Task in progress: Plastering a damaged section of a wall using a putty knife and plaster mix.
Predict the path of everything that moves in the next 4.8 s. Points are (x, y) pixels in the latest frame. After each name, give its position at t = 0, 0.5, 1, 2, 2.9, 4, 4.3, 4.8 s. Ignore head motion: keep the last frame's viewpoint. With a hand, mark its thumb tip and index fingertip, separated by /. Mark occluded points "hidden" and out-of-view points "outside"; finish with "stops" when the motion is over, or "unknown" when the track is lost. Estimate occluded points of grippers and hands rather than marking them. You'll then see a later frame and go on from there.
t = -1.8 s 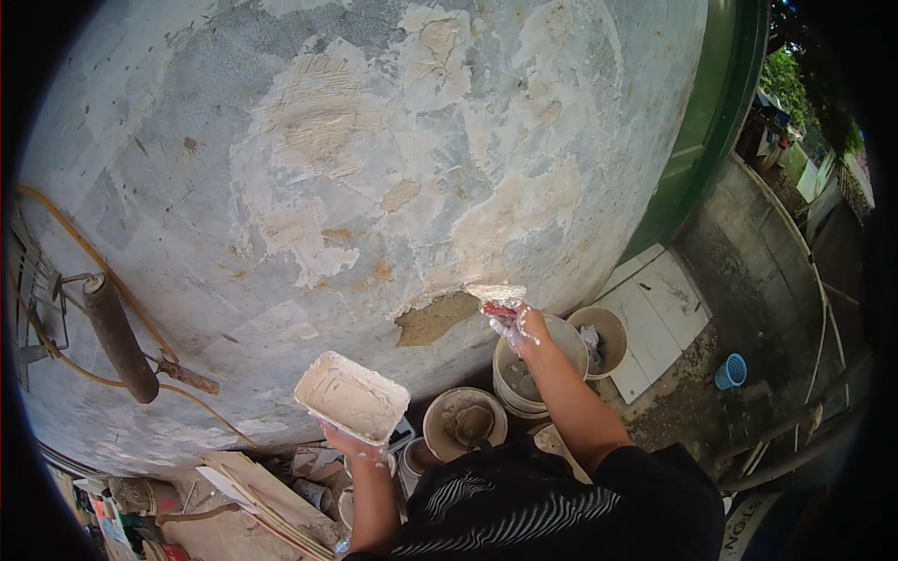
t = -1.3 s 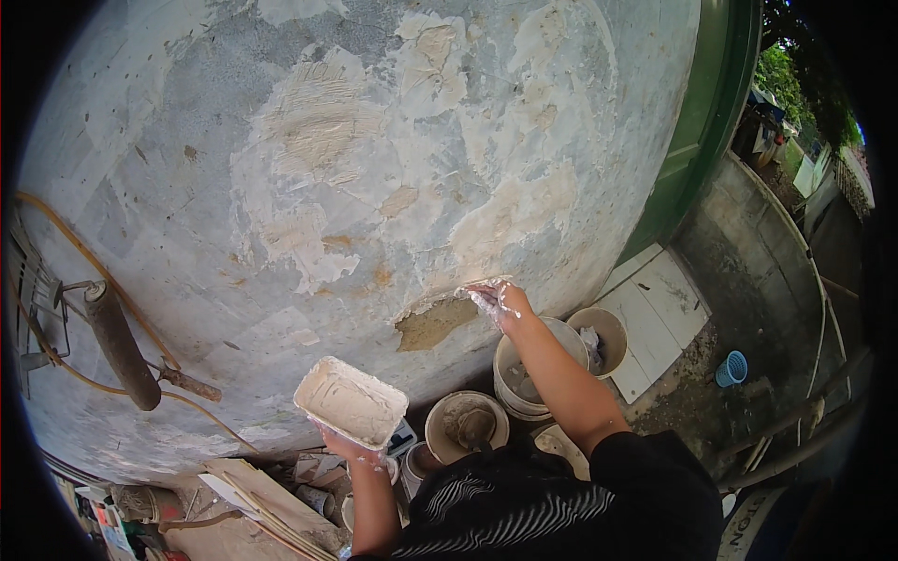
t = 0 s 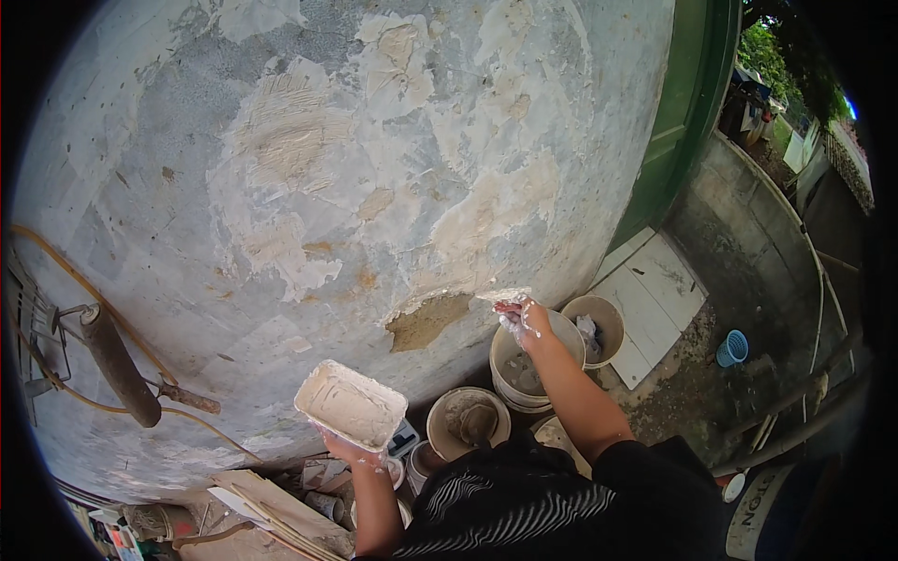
rectangular plastic tub of plaster: (351, 405) (342, 412) (344, 407) (346, 407) (346, 409) (335, 436) (322, 453) (291, 467)
red-handled putty knife: (505, 299) (500, 281) (499, 295) (476, 313) (481, 295) (394, 401) (350, 435) (302, 475)
left hand: (318, 418)/(327, 391) (308, 426)/(315, 398) (310, 421)/(317, 395) (314, 421)/(321, 394) (314, 422)/(322, 395) (296, 445)/(304, 418) (281, 466)/(293, 433) (255, 483)/(263, 450)
right hand: (519, 293)/(505, 296) (512, 282)/(506, 281) (508, 296)/(504, 289) (486, 312)/(480, 304) (492, 291)/(485, 289) (413, 410)/(411, 392) (364, 454)/(365, 439) (315, 486)/(315, 479)

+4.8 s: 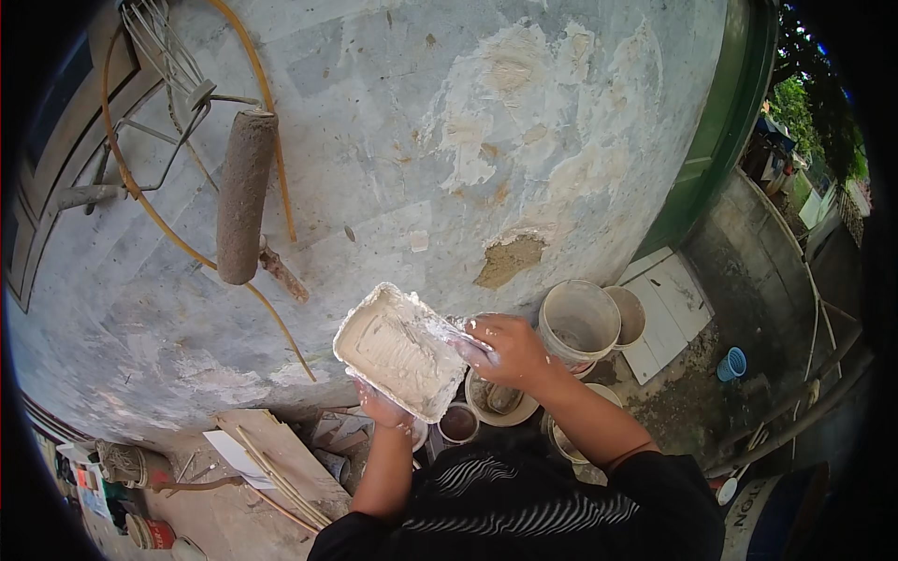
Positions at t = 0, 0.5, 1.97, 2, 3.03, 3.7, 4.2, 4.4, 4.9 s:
rectangular plastic tub of plaster: (398, 352) (403, 349) (437, 350) (435, 350) (429, 342) (436, 347) (424, 339) (425, 341) (419, 336)
red-handled putty knife: (449, 332) (428, 332) (462, 296) (461, 295) (485, 335) (485, 340) (491, 335) (494, 337) (495, 345)
left hand: (347, 372)/(367, 334) (351, 364)/(372, 328) (387, 342)/(416, 320) (386, 342)/(416, 320) (381, 335)/(405, 313) (389, 339)/(415, 318) (378, 336)/(401, 313) (379, 344)/(398, 321) (381, 350)/(393, 325)
right hand: (461, 344)/(465, 334) (456, 350)/(452, 334) (492, 316)/(479, 296) (491, 315)/(477, 296) (506, 344)/(502, 335) (509, 349)/(500, 329) (509, 346)/(505, 331) (508, 351)/(510, 350) (514, 340)/(506, 338)

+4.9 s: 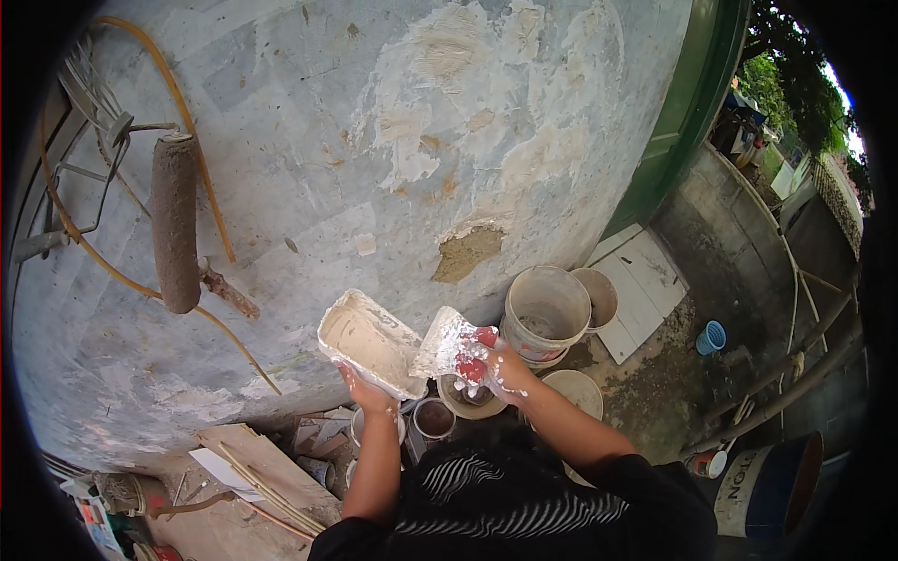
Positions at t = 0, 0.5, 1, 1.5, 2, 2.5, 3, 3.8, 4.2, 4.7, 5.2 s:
rectangular plastic tub of plaster: (373, 344) (389, 334) (393, 335) (394, 329) (400, 321) stops
red-handled putty knife: (452, 349) (489, 294) (514, 267) (510, 258) (522, 239) (519, 263) (522, 241) (530, 239) (517, 242) (532, 230) (519, 242)
left hand: (335, 362)/(346, 335) (347, 347)/(356, 323) (356, 351)/(361, 328) (361, 343)/(364, 325) (366, 334)/(366, 317) stops
right hand: (472, 342)/(463, 341) (507, 296)/(501, 296) (523, 268)/(515, 266) (522, 250)/(510, 248) (534, 226)/(519, 226) (529, 254)/(517, 256) (537, 239)/(530, 237) (542, 239)/(535, 240) (526, 242)/(522, 243) (540, 232)/(538, 231) (526, 240)/(524, 239)

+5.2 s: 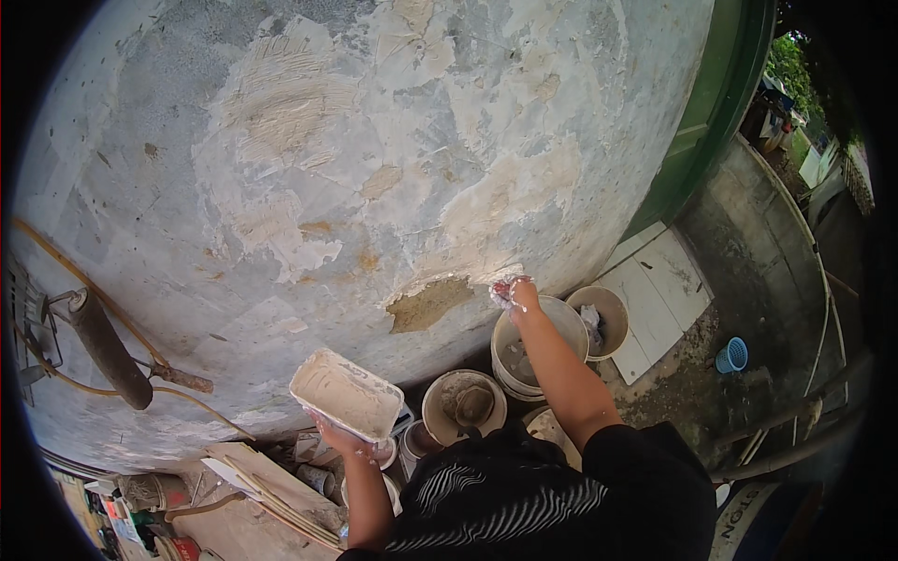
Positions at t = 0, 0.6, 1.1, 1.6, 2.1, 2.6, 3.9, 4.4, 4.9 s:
rectangular plastic tub of plaster: (347, 396) (348, 392) (348, 392) (350, 391) (350, 388) (344, 387) (322, 381) (334, 383) (338, 380)
red-handled putty knife: (500, 280) (502, 277) (494, 278) (491, 278) (447, 318) (384, 385) (396, 379) (392, 356) (390, 346)
left hand: (310, 410)/(318, 387) (310, 408)/(319, 384) (311, 408)/(318, 384) (313, 405)/(319, 380) (306, 419)/(314, 379) (303, 424)/(310, 379) (341, 419)/(300, 400) (321, 425)/(302, 389) (309, 421)/(312, 377)
right hand: (509, 278)/(506, 277) (511, 278)/(507, 275) (504, 279)/(501, 275) (498, 282)/(494, 276) (463, 329)/(456, 313) (414, 397)/(405, 380) (409, 392)/(399, 378) (404, 371)/(405, 348) (402, 365)/(398, 349)

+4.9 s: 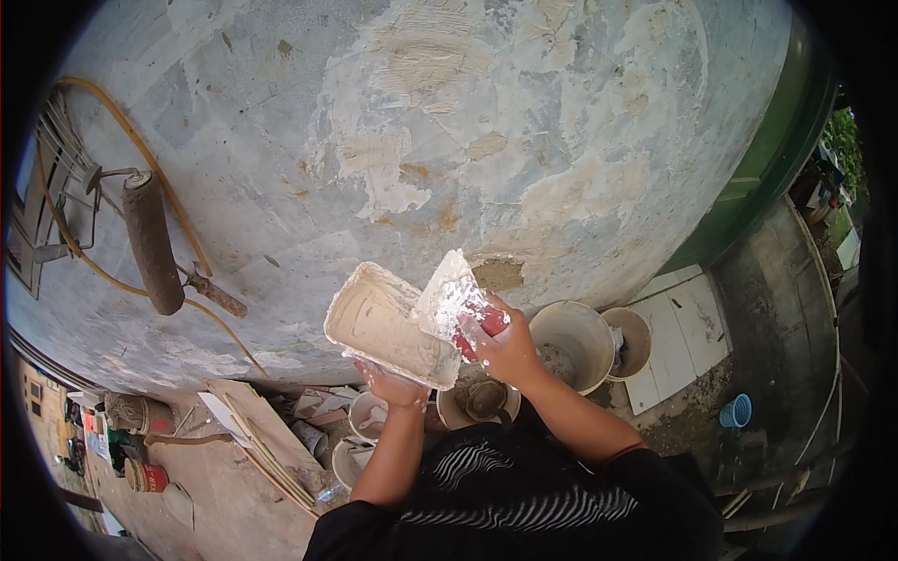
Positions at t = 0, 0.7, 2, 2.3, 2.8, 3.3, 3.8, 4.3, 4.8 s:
rectangular plastic tub of plaster: (390, 325) (429, 336) (377, 352) (372, 353) (366, 352) (376, 347) (377, 347) stops
red-handled putty knife: (453, 302) (452, 277) (544, 272) (544, 284) (551, 264) (542, 271) (540, 280) (548, 283) (559, 243)
left hand: (349, 360)/(365, 316) (379, 342)/(404, 310) (334, 358)/(350, 332) (333, 361)/(348, 334) (325, 363)/(336, 336) (333, 352)/(345, 326) (334, 353)/(349, 327) stops
right hand: (462, 321)/(459, 307) (461, 297)/(459, 278) (553, 271)/(548, 267) (554, 282)/(549, 280) (562, 266)/(557, 264) (552, 264)/(548, 264) (548, 276)/(543, 275) (556, 285)/(553, 283) (568, 247)/(566, 246)

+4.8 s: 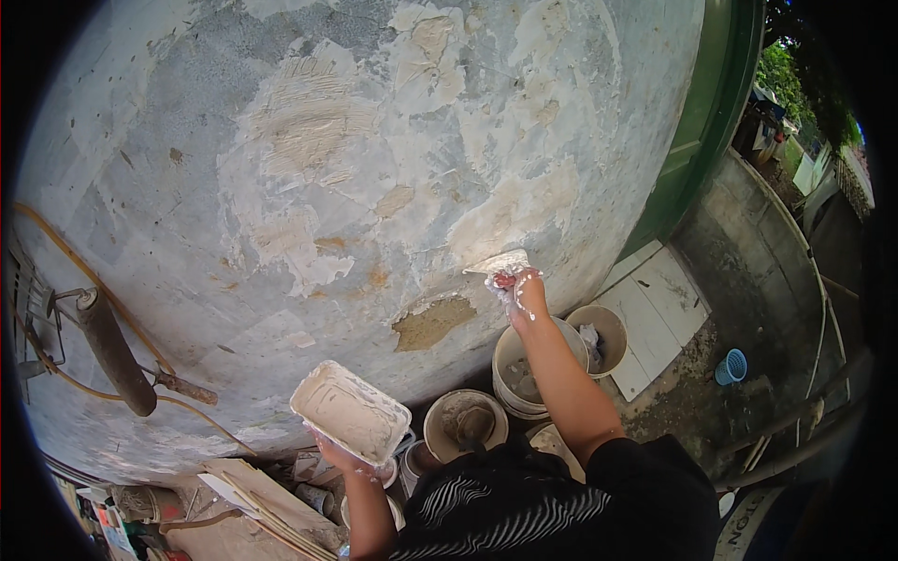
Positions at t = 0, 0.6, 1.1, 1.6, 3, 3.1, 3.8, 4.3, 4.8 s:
rectangular plastic tub of plaster: (351, 412) (353, 414) (355, 407) (345, 407) (337, 457) (337, 457) (318, 439) (293, 411) (307, 403)
red-handled putty knife: (501, 268) (497, 264) (467, 306) (386, 378) (313, 394) (301, 399) (310, 417) (322, 443) (306, 462)
left hand: (311, 427)/(320, 399) (313, 427)/(324, 399) (312, 425)/(319, 395) (297, 426)/(313, 387) (286, 438)/(321, 418) (286, 435)/(321, 418) (270, 427)/(299, 406) (255, 416)/(272, 389) (267, 419)/(283, 391)
right hand: (511, 269)/(509, 269) (508, 267)/(506, 267) (479, 317)/(475, 303) (402, 398)/(404, 377) (332, 411)/(335, 389) (322, 411)/(325, 397) (331, 435)/(319, 412) (334, 458)/(336, 438) (318, 475)/(318, 460)

